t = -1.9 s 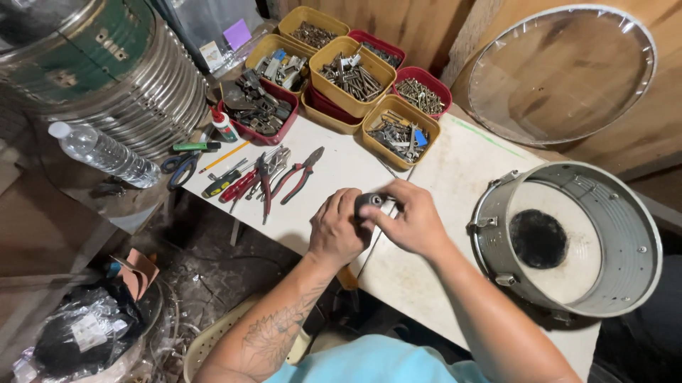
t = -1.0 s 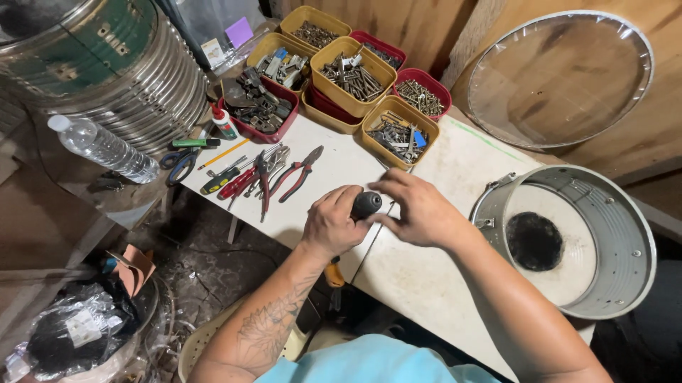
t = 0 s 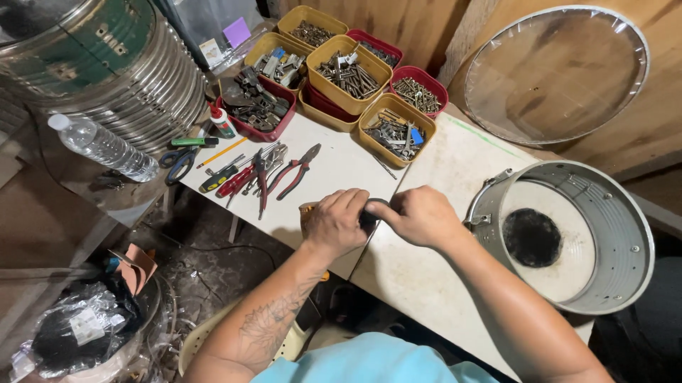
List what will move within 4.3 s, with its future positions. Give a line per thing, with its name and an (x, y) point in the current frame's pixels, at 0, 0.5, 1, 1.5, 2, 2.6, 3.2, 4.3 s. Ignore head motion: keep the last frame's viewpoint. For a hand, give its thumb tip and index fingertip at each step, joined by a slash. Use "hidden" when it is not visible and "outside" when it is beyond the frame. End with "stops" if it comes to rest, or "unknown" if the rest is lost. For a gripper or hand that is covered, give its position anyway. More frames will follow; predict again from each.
orange and black electric drill: (364, 217) (370, 218) (374, 219) (374, 221) (375, 220) (368, 216) (366, 219) (375, 208)
left hand: (367, 216)/(368, 198) (370, 223)/(375, 203) (370, 223)/(376, 204) (379, 228)/(379, 208) (378, 219)/(378, 202) (383, 223)/(375, 200) (375, 236)/(373, 219) (372, 214)/(370, 208)
right hand: (369, 208)/(397, 218) (379, 226)/(382, 206) (376, 218)/(398, 221) (376, 234)/(385, 213) (375, 220)/(405, 226) (377, 225)/(384, 207) (372, 226)/(372, 205) (383, 192)/(392, 216)

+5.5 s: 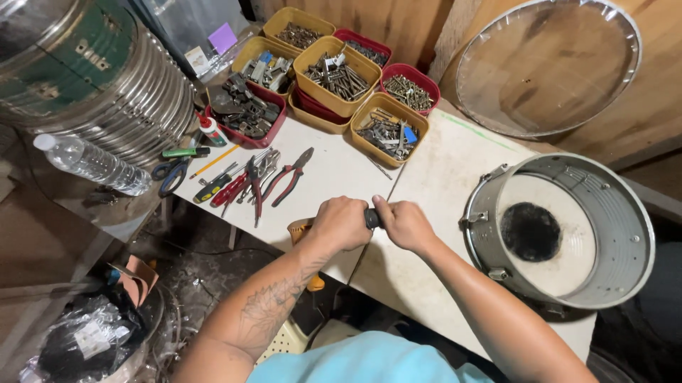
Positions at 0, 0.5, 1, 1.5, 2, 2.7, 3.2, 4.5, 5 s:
right hand: (374, 201)/(380, 228) (374, 208)/(382, 229) (371, 210)/(381, 228) (372, 207)/(381, 230) (373, 209)/(384, 232) (371, 229)/(372, 210) (390, 216)/(388, 210) (386, 218)/(387, 209) (371, 229)/(379, 192)

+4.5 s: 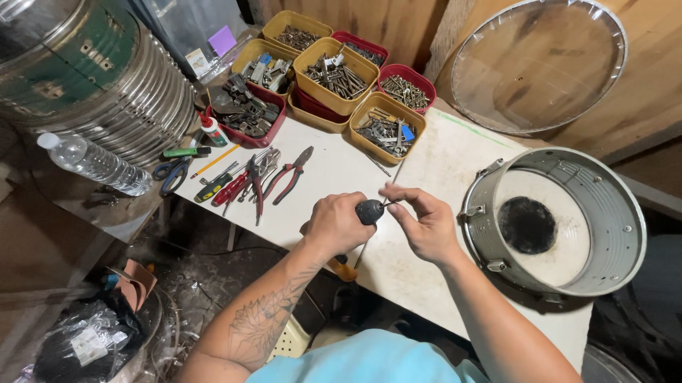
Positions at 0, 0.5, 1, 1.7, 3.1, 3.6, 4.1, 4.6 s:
orange and black electric drill: (362, 215) (363, 213) (364, 216) (372, 209) (376, 211) (380, 214) (377, 213) (374, 218)
thin drill bit: (390, 202) (388, 198) (392, 192) (401, 187) (406, 192) (407, 207) (405, 198) (405, 213)
left hand: (370, 225)/(365, 214) (366, 222)/(370, 209) (372, 218)/(374, 211) (376, 214)/(375, 212) (378, 209)/(377, 212) (379, 221)/(379, 217) (377, 204)/(371, 216) (370, 222)/(369, 220)
right hand: (388, 206)/(389, 197) (373, 217)/(381, 182) (360, 205)/(389, 196) (371, 206)/(384, 181) (371, 197)/(389, 190) (375, 219)/(396, 201) (372, 199)/(392, 208) (370, 206)/(390, 217)

